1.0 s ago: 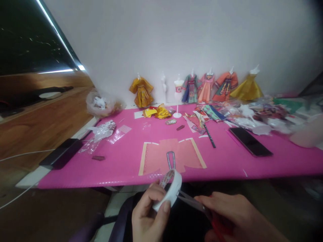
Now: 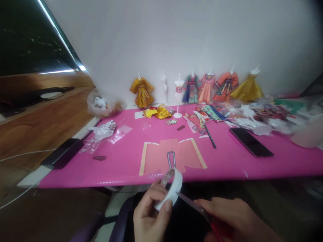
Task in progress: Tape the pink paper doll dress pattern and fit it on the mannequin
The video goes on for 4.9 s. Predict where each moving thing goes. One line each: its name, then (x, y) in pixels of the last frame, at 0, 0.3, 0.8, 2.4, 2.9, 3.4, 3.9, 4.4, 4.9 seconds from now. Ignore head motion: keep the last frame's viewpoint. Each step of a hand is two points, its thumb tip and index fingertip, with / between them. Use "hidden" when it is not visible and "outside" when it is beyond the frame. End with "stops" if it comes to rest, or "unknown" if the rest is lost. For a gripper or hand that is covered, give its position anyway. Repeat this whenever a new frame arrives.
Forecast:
white tape roll: (169, 189) (169, 189) (168, 187) (122, 154) stops
red-handled scissors: (207, 216) (208, 217) (206, 214) (186, 174) (212, 154) (214, 151) stops
small white tape piece: hidden hidden hidden (165, 160) (169, 156) (172, 153) (171, 153) (169, 146) (161, 142)
left hand: (170, 196)/(168, 208) (171, 197)/(168, 209) (168, 196)/(167, 206) (165, 158)/(162, 164) (166, 154)/(166, 157) (169, 157)/(171, 158) (171, 157)/(170, 160) (167, 156)/(167, 153) (169, 157)/(168, 150)
right hand: (203, 235)/(193, 215) (202, 236)/(194, 219) (201, 230)/(192, 211) (197, 175)/(190, 175) (209, 153)/(210, 150) (215, 154)/(214, 151) (174, 149)/(175, 152) (172, 144)/(173, 147) (158, 140)/(160, 141)

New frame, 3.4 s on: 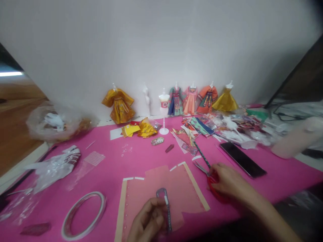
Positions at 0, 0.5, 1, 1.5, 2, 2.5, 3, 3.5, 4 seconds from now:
small white tape piece: (166, 200) (165, 208) (161, 193) (148, 176) stops
left hand: (162, 213)/(164, 207) (168, 221)/(165, 220) (160, 212)/(158, 201) (161, 200)/(159, 187) (161, 197)/(158, 187) (161, 198)/(158, 187) (160, 197)/(157, 186) stops
right hand: (214, 182)/(213, 178) (168, 197)/(170, 203) (164, 188)/(166, 194) (144, 174)/(147, 174) stops

